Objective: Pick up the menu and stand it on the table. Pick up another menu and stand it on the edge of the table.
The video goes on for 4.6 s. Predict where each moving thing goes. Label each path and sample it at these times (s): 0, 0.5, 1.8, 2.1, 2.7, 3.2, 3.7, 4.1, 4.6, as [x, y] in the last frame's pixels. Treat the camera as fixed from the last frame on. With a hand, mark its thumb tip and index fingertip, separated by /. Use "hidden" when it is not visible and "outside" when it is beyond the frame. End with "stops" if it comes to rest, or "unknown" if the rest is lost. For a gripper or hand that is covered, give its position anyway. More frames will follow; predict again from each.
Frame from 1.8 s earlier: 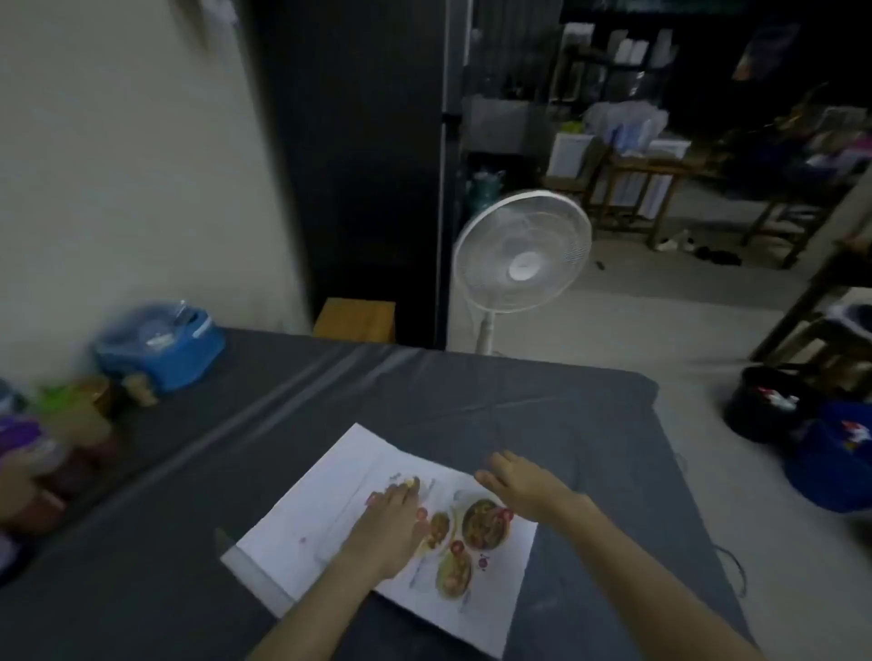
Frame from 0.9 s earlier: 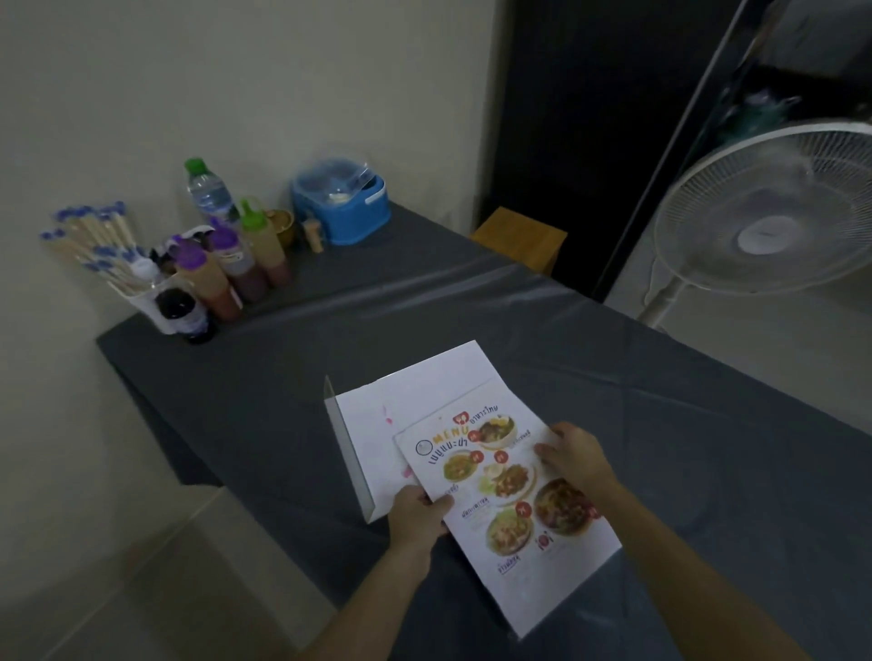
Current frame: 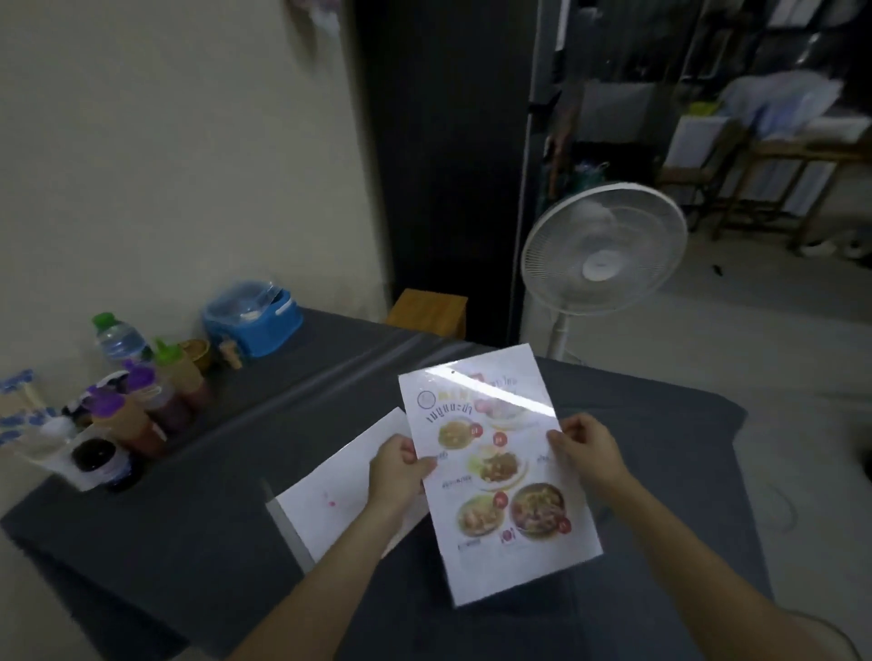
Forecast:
Thai food menu stand: [497, 470] [549, 470] [536, 484] stops
Chinese food menu stand: [352, 493] [352, 493] [352, 493] [352, 493] [352, 493] [352, 493] [360, 492] [358, 493] [332, 463]
left hand: [432, 460]/[422, 457] [486, 437]/[474, 437] [471, 457]/[464, 457] [433, 481]/[429, 460] [374, 515]/[381, 477] [348, 481]/[348, 453] [345, 470]/[334, 457] [343, 471]/[335, 449] [376, 484]/[365, 457]
right hand: [552, 433]/[559, 436] [626, 491]/[642, 499] [607, 507]/[614, 521] [585, 546]/[589, 559] [389, 528]/[417, 506] [379, 508]/[411, 487] [398, 498]/[428, 499] [412, 485]/[420, 502] [418, 435]/[389, 445]

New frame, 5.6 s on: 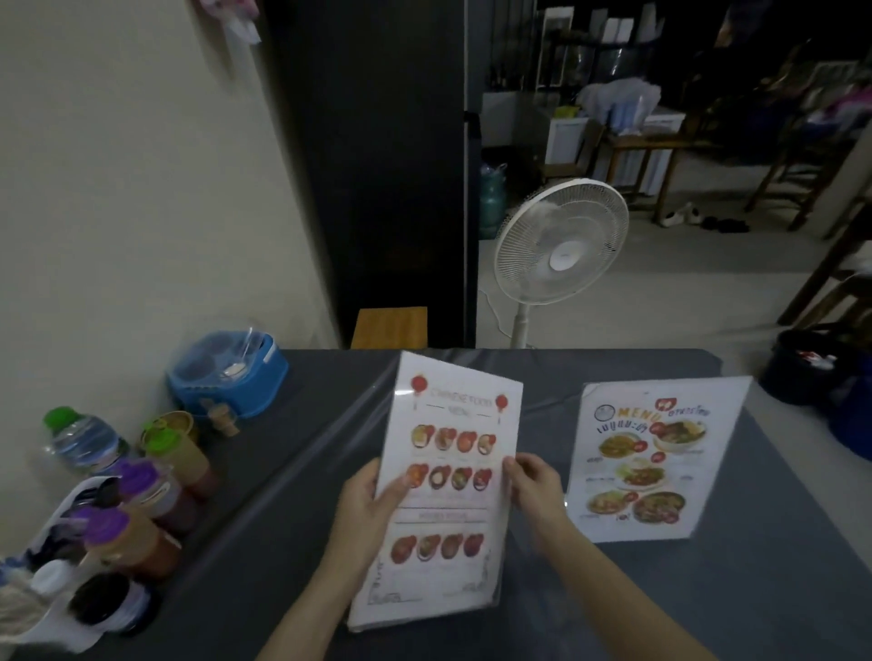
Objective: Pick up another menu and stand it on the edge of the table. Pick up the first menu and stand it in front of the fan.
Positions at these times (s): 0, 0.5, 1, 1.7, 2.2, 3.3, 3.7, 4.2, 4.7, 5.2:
Chinese food menu stand: [441, 493] [448, 452] [464, 471] [473, 476] [453, 434] [316, 324] [317, 330] stops
left hand: [417, 474]/[423, 466] [401, 447]/[395, 438] [404, 448]/[402, 442] [412, 446]/[410, 445] [388, 404]/[388, 401] [267, 299]/[264, 298] [268, 306]/[266, 305] [271, 309]/[269, 309] [301, 340]/[304, 343] [404, 469]/[394, 437]
right hand: [508, 462]/[501, 465] [518, 423]/[518, 419] [534, 446]/[533, 442] [544, 432]/[542, 433] [524, 388]/[524, 386] [354, 285]/[357, 285] [352, 293]/[357, 294] [355, 295]/[367, 295] [371, 337]/[375, 332] [431, 479]/[437, 445]

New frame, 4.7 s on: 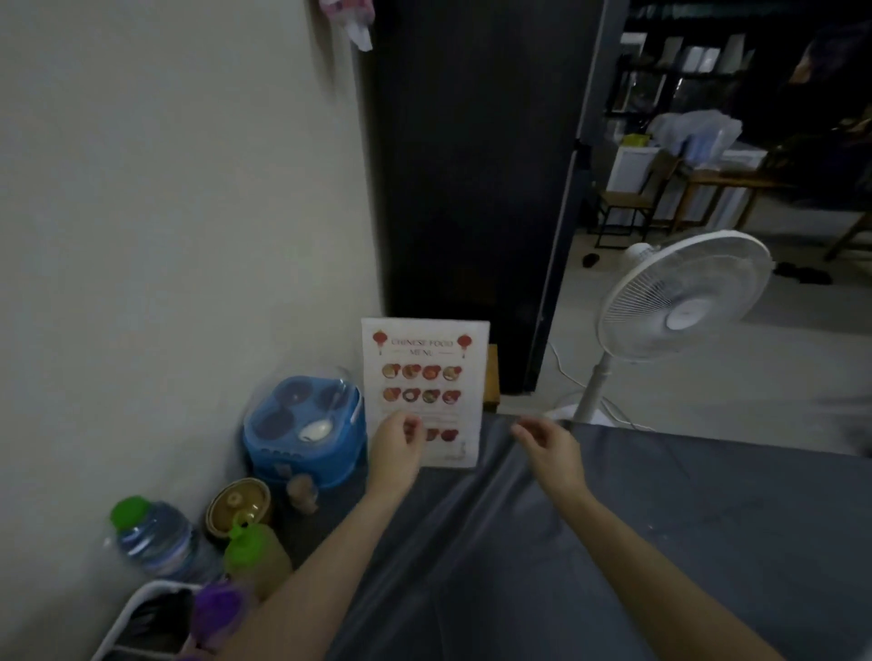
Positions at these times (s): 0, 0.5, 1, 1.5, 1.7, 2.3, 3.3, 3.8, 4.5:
left hand: [424, 423]/[427, 428] [563, 631]/[538, 571] outside/[663, 656] outside outside outside outside outside [846, 420]/[836, 429]
right hand: [515, 431]/[516, 421] [604, 655]/[600, 593] outside outside outside outside outside outside outside

